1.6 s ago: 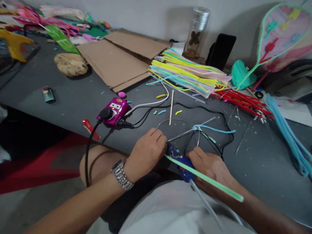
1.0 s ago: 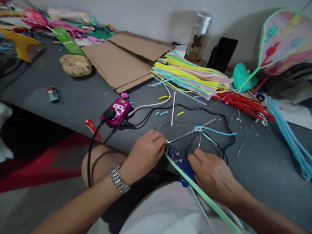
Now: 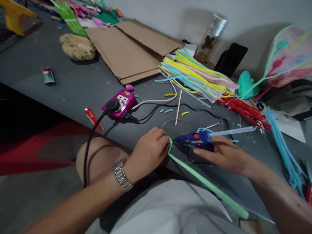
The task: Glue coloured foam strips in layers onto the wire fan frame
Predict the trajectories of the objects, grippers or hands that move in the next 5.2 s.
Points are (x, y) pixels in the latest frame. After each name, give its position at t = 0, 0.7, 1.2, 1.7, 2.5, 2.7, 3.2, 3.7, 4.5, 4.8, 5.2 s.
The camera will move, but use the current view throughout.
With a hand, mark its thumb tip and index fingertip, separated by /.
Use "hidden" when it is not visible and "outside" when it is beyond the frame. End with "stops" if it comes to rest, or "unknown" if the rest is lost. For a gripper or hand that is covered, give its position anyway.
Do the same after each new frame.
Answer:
blue hot glue gun: hidden (197, 135) (216, 158) (202, 161) (193, 161) (193, 161) (192, 161) (193, 162) (192, 164) (192, 165) (189, 166)
wire fan frame with coloured layers: (180, 132) (180, 132) (184, 141) (183, 143) (185, 145) (184, 145) (185, 147) stops
long light green strip: (206, 183) (210, 178) (196, 180) (153, 204) (139, 206) (137, 207) (136, 209) (131, 205) (126, 197) stops
left hand: (168, 142)/(168, 147) (167, 142)/(168, 148) (170, 158)/(176, 158) (163, 163)/(170, 163) (160, 164)/(165, 164) (159, 164)/(163, 165) (159, 164)/(163, 166) (159, 163)/(162, 164) (158, 159)/(162, 163) stops

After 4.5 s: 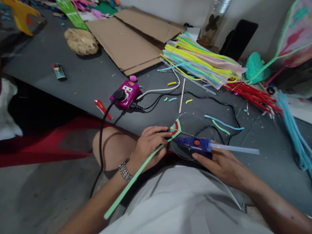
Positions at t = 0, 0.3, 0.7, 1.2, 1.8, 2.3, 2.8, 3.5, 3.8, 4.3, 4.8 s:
blue hot glue gun: (196, 145) (197, 146) (195, 147) (195, 146) (201, 143) (297, 146) (282, 156) (278, 150) stops
wire fan frame with coloured layers: (189, 133) (189, 133) (189, 133) (189, 133) (189, 132) (193, 137) (194, 141) (188, 139) stops
long light green strip: (138, 174) (138, 174) (139, 173) (139, 174) (139, 172) (141, 167) (143, 160) (133, 161) (132, 160) (133, 149) (163, 140)
left hand: (164, 144)/(168, 146) (163, 143)/(168, 146) (163, 143)/(168, 146) (163, 143)/(168, 146) (164, 143)/(167, 146) (165, 142)/(169, 145) (168, 142)/(171, 145) (166, 138)/(169, 141) (167, 139)/(170, 142) (168, 137)/(173, 138) (175, 134)/(179, 137)
right hand: (194, 152)/(189, 149) (194, 153)/(191, 153) (192, 154)/(190, 155) (192, 157)/(189, 154) (194, 152)/(194, 155) (283, 148)/(281, 150) (293, 155)/(286, 162) (194, 141)/(188, 142) (193, 141)/(188, 143) (193, 142)/(188, 143) (193, 144)/(189, 145)

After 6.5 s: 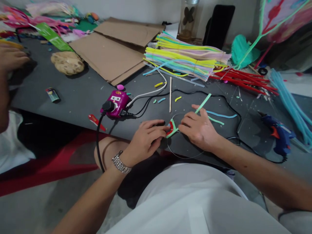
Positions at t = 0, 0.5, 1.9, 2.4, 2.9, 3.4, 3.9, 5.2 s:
long light green strip: (193, 116) (195, 117) (187, 125) stops
thin wooden stick: (171, 94) (171, 94) (171, 94) (171, 94) (172, 93) (180, 90) (176, 95) (184, 101)
left hand: (160, 136)/(167, 138) (160, 139)/(168, 139) (160, 137)/(173, 131) (162, 136)/(173, 132) stops
right hand: (183, 125)/(182, 130) (183, 127)/(182, 131) (229, 109)/(224, 109) (239, 96)/(236, 98) (171, 96)/(174, 96) (169, 110)/(171, 114) (170, 114)/(173, 119) (172, 117)/(174, 122)

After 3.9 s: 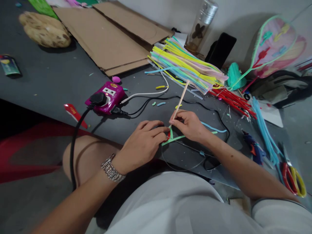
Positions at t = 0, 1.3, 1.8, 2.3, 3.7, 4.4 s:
thin wooden stick: (180, 103) (186, 110) (188, 108) (202, 119) (203, 152) (195, 151)
right hand: (170, 121)/(172, 126) (171, 124)/(172, 129) (172, 124)/(172, 129) (177, 128)/(175, 133) (172, 148)/(167, 149) (170, 147)/(165, 150)

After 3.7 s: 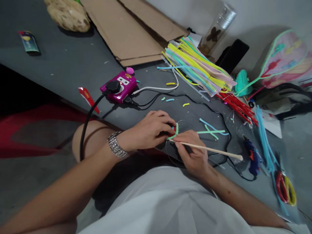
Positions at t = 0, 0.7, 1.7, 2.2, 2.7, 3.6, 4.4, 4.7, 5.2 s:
wire fan frame with coloured layers: (183, 140) (183, 140) (184, 140) (184, 143) (190, 144) (189, 142) (274, 153) (255, 156) (243, 153)
long light green strip: (200, 133) (200, 133) (200, 133) (200, 133) (200, 133) (200, 132) (246, 132) (231, 136) (222, 137)
thin wooden stick: (208, 149) (200, 148) (197, 147) (202, 150) (247, 163) (228, 135) stops
left hand: (167, 135)/(175, 137) (166, 134)/(173, 137) (166, 135)/(173, 137) (167, 135)/(174, 137) (171, 134)/(178, 133) (173, 127)/(177, 127) outside/(280, 116) outside/(268, 141) (283, 133)/(251, 137)
right hand: (178, 143)/(174, 142) (175, 141)/(171, 143) (175, 142)/(172, 144) (180, 143)/(176, 146) (235, 146)/(228, 141) (213, 157)/(209, 156) (253, 185)/(237, 172) (244, 192)/(229, 178) (234, 190)/(221, 177)

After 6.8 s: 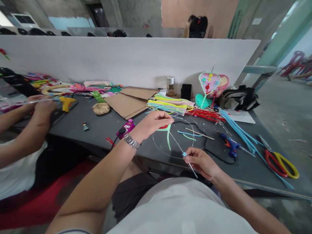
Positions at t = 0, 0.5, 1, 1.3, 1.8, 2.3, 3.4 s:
wire fan frame with coloured layers: (173, 137) (174, 137) (180, 137) (174, 142) (173, 145) (163, 153) (163, 152)
long light green strip: (168, 135) (168, 134) (173, 127) (180, 126) (171, 130) (161, 142) (175, 147)
left hand: (174, 122)/(172, 124) (171, 122)/(170, 123) (160, 110)/(161, 111) (149, 129)/(152, 139) (160, 158)/(158, 164) (161, 166)/(159, 171) (162, 167)/(161, 171)
right hand: (184, 159)/(187, 159) (184, 158)/(186, 158) (188, 156)/(190, 156) (198, 147)/(195, 146) (193, 137)/(188, 138) (159, 153)/(162, 154) (162, 158)/(162, 161)

